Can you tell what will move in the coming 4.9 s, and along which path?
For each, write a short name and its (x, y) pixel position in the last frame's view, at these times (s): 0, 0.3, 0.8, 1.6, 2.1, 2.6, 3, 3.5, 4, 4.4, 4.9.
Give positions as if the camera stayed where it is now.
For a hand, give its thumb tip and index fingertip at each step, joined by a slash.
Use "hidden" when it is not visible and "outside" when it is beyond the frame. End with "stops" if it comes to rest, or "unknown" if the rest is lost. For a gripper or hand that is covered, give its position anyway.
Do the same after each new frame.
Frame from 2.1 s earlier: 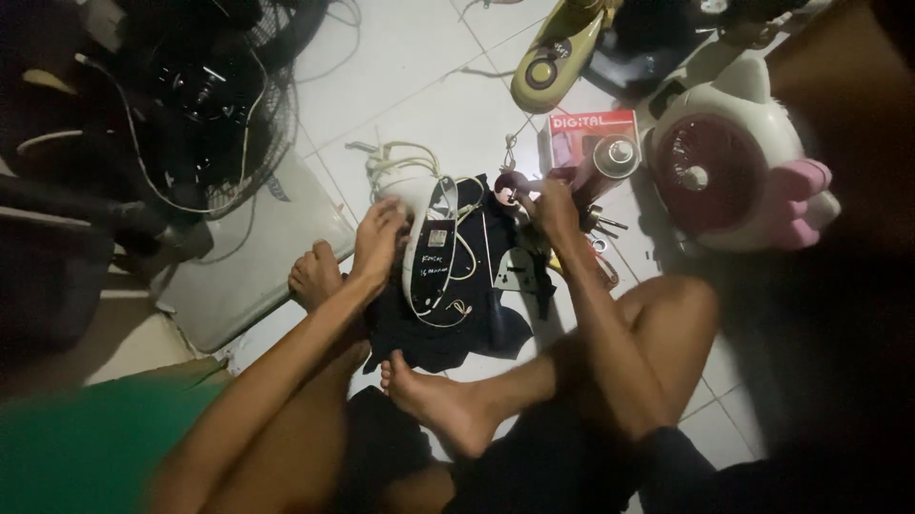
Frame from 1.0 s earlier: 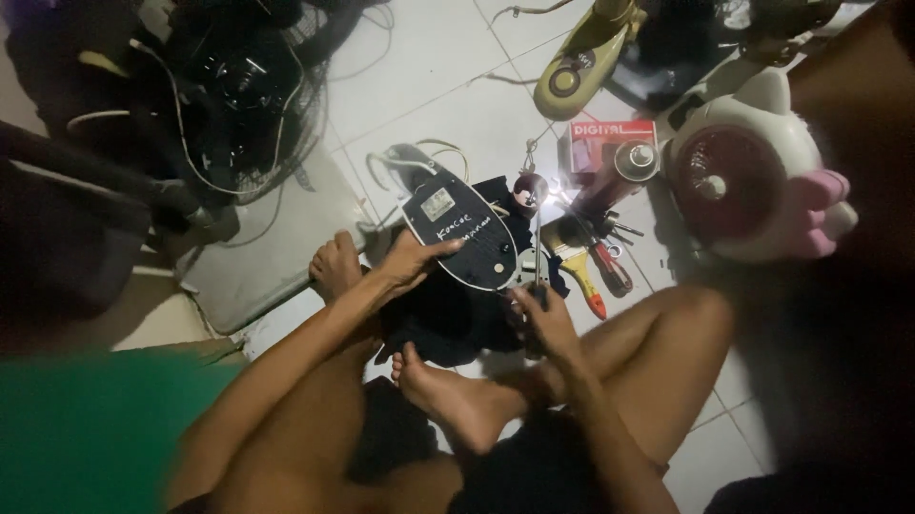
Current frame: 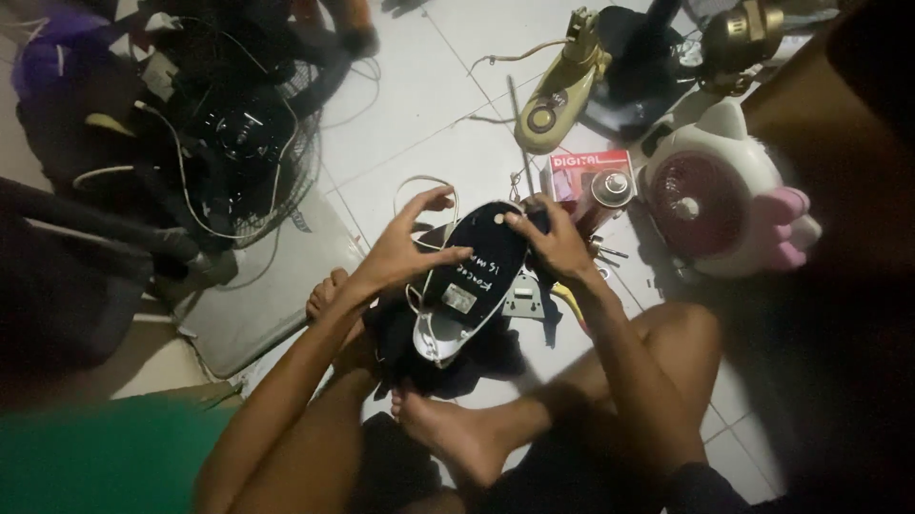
white appliance with black oval base and cord: (472, 280) (465, 270) (444, 233) (454, 241) (457, 245) (465, 237) (475, 247) (470, 249) (469, 247) (465, 244) (462, 243)
long screwdriver with dark handle: (530, 188) (524, 188) (525, 272) (494, 292) (498, 291) (523, 271) (522, 275) (533, 289) (529, 289) (525, 287) (525, 282)
left hand: (473, 266)/(453, 193) (480, 249)/(474, 220) (442, 197)/(435, 177) (462, 213)/(443, 180) (464, 211)/(453, 187) (465, 222)/(458, 187) (477, 224)/(466, 193) (473, 225)/(459, 193) (470, 225)/(458, 195) (466, 222)/(454, 191) (461, 221)/(447, 189)
right hand: (501, 224)/(512, 218) (518, 206)/(520, 216) (556, 340)/(545, 285) (521, 342)/(506, 290) (528, 335)/(505, 293) (563, 300)/(538, 275) (581, 328)/(529, 263) (589, 338)/(559, 282) (574, 331)/(579, 310) (562, 320)/(582, 271) (559, 337)/(576, 273)

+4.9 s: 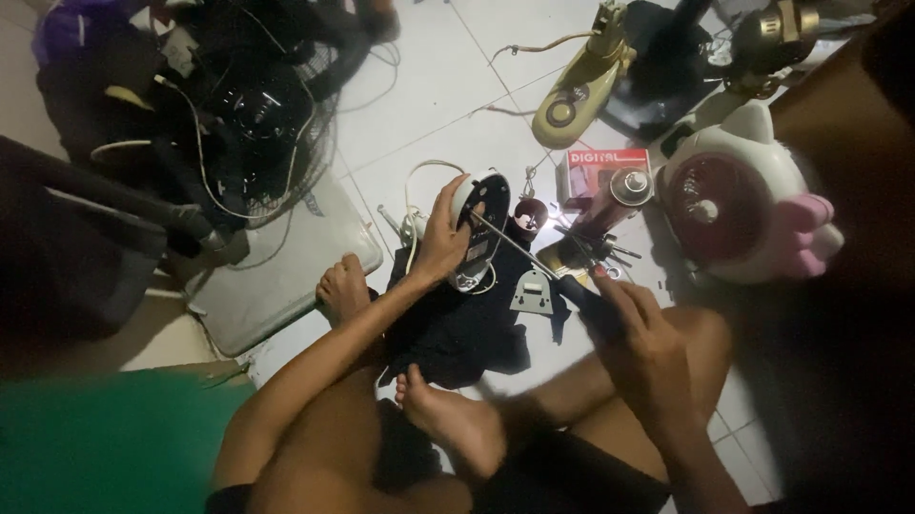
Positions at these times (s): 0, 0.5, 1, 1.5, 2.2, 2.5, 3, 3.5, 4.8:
long screwdriver with dark handle: (549, 274) (543, 276) (543, 269) (536, 269) (533, 268) (542, 267) (544, 273) (544, 273) (562, 298)
left hand: (481, 209)/(467, 175) (478, 208)/(466, 174) (474, 201)/(461, 169) (469, 201)/(458, 171) (465, 198)/(449, 166) (466, 199)/(453, 167) (472, 205)/(458, 172) (475, 204)/(462, 169) (476, 237)/(470, 182)
right hand: (577, 331)/(600, 267) (595, 329)/(595, 284) (586, 330)/(604, 276) (584, 339)/(604, 282) (572, 339)/(614, 263) (591, 332)/(610, 279) (592, 328)/(609, 291) (597, 344)/(607, 293) (606, 333)/(611, 311)

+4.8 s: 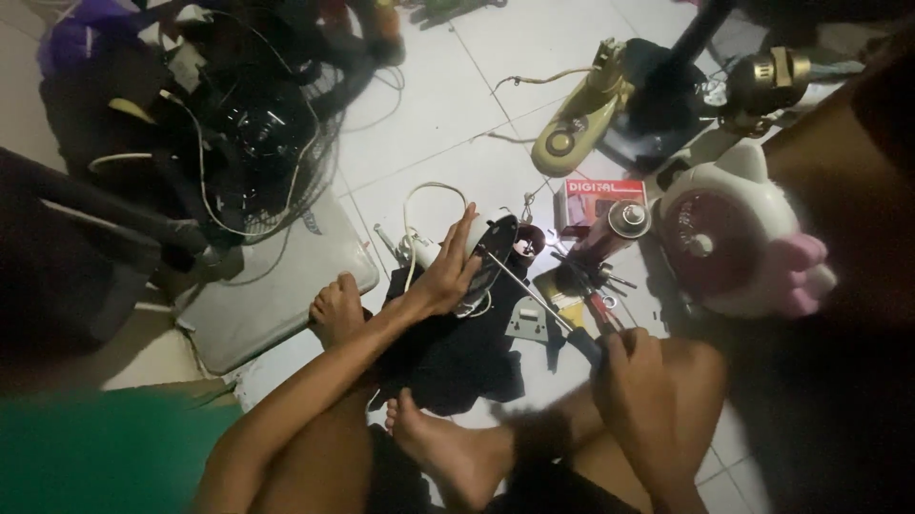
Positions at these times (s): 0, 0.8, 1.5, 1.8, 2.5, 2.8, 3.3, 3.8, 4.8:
white appliance with black oval base and cord: (483, 260) (484, 249) (482, 246) (483, 263) (480, 268) (485, 261) (475, 268) (479, 265) (456, 261)
long screwdriver with dark handle: (562, 323) (509, 326) (501, 336) stops
left hand: (478, 259)/(473, 206) (470, 242)/(469, 196) (469, 259)/(474, 207) (468, 265)/(472, 216) (469, 263)/(478, 211) (472, 260)/(477, 211) (468, 267)/(481, 209) (479, 255)/(479, 209) (436, 216)/(440, 197)
right hand: (604, 360)/(609, 337) (502, 369)/(518, 354) (480, 249)/(488, 239) (479, 250)/(485, 245) (484, 262)/(481, 253) (479, 253)/(484, 247) (479, 256)/(489, 246) (481, 264)/(483, 251) (538, 243)/(546, 236)

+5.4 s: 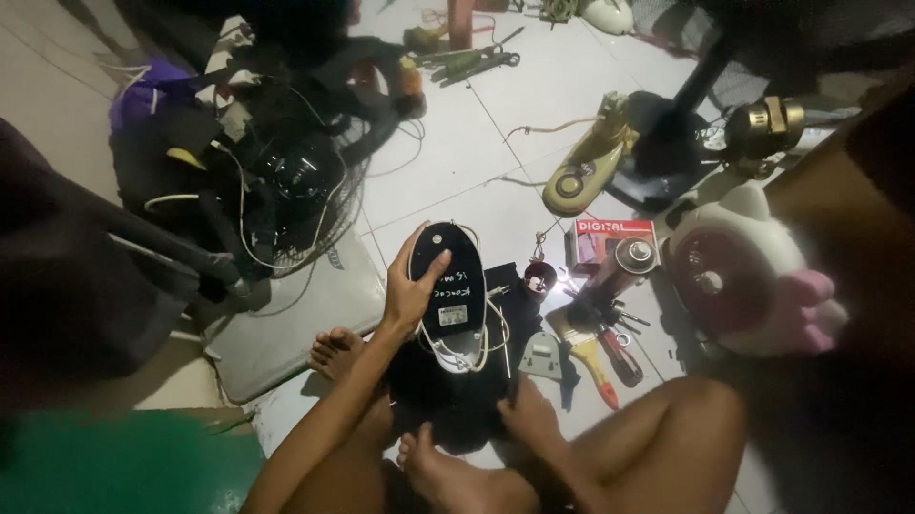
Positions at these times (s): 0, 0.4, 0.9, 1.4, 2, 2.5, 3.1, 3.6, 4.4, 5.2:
white appliance with black oval base and cord: (450, 294) (443, 303) (457, 296) (462, 301) (473, 300) (474, 302) (476, 296) (475, 299) (471, 301) (465, 298)
long screwdriver with dark handle: (509, 374) (554, 386) (558, 352) (550, 324) (580, 320) (585, 326) (573, 345) (570, 341) (567, 346) (555, 342)
left hand: (446, 257)/(432, 228) (450, 259)/(428, 236) (464, 254)/(449, 237) (472, 259)/(454, 240) (487, 266)/(464, 239) (491, 270)/(469, 243) (496, 276)/(481, 249) (495, 275)/(476, 246) (492, 279)/(476, 249) (476, 276)/(461, 244)
right hand: (507, 402)/(521, 371) (549, 417)/(548, 395) (573, 396)/(587, 366) (576, 365)/(577, 327) (603, 353)/(599, 331) (617, 343)/(596, 328) (585, 378)/(582, 348) (605, 377)/(587, 362) (604, 385)/(576, 356) (592, 394)/(598, 355)

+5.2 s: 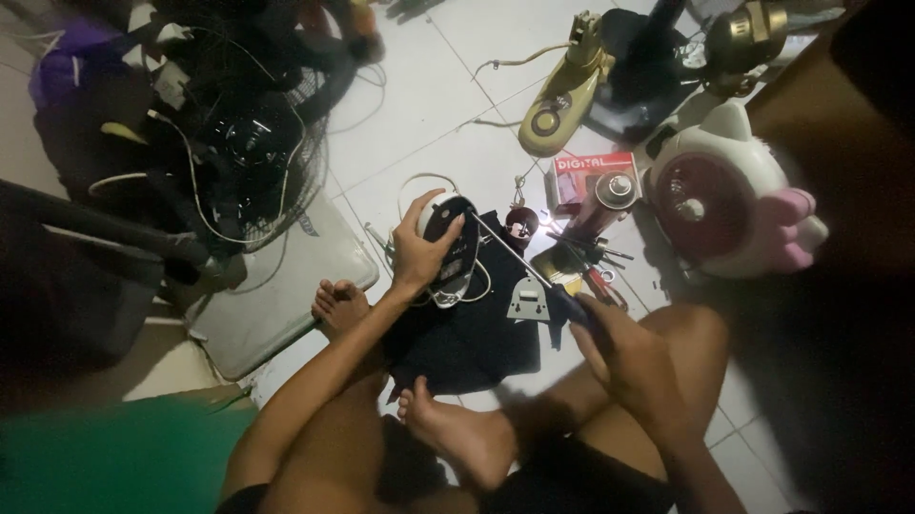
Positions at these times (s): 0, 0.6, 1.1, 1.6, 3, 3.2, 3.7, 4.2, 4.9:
long screwdriver with dark handle: (545, 283) (538, 282) (536, 283) (541, 281) (534, 277) (534, 277) (529, 276) (527, 272) (536, 272)
left hand: (460, 223)/(441, 190) (459, 224)/(441, 192) (457, 223)/(439, 191) (456, 224)/(436, 191) (455, 224)/(432, 189) (454, 220)/(432, 189) (450, 216)/(426, 188) stops
right hand: (584, 332)/(589, 293) (573, 334)/(578, 296) (549, 341)/(592, 285) (583, 325)/(581, 291) (580, 341)/(584, 298) (572, 336)/(591, 279) (572, 339)/(585, 294) (577, 329)/(570, 298) (583, 323)/(591, 279)

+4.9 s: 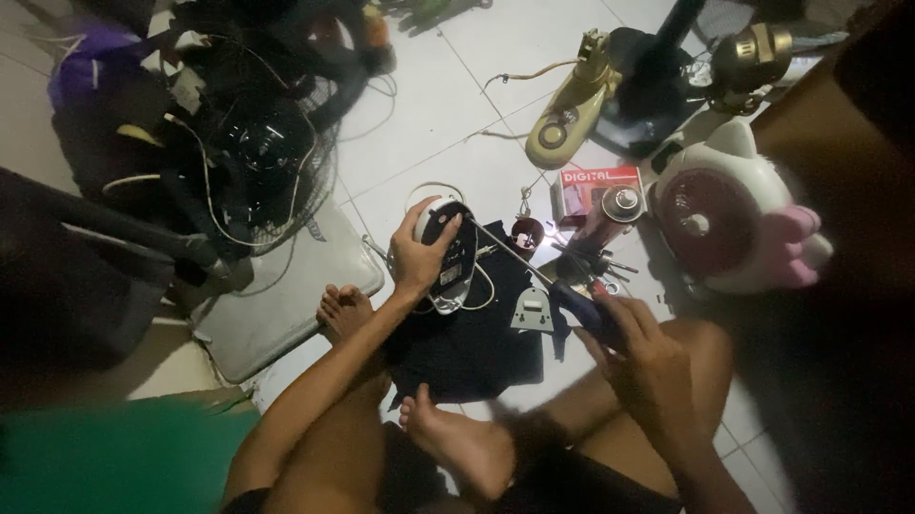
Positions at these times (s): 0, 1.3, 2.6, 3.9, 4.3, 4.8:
long screwdriver with dark handle: (545, 281) (540, 283) (547, 293) (509, 330) (501, 325) (501, 325)
left hand: (459, 222)/(438, 197) (456, 223)/(435, 196) (462, 231)/(440, 200) (466, 233)/(444, 205) (469, 235)/(453, 209) (471, 235)/(456, 209)
right hand: (591, 333)/(600, 290) (576, 346)/(594, 280) (564, 345)/(585, 312) (505, 344)/(521, 336) (476, 242)/(482, 230) (480, 236)/(484, 230)

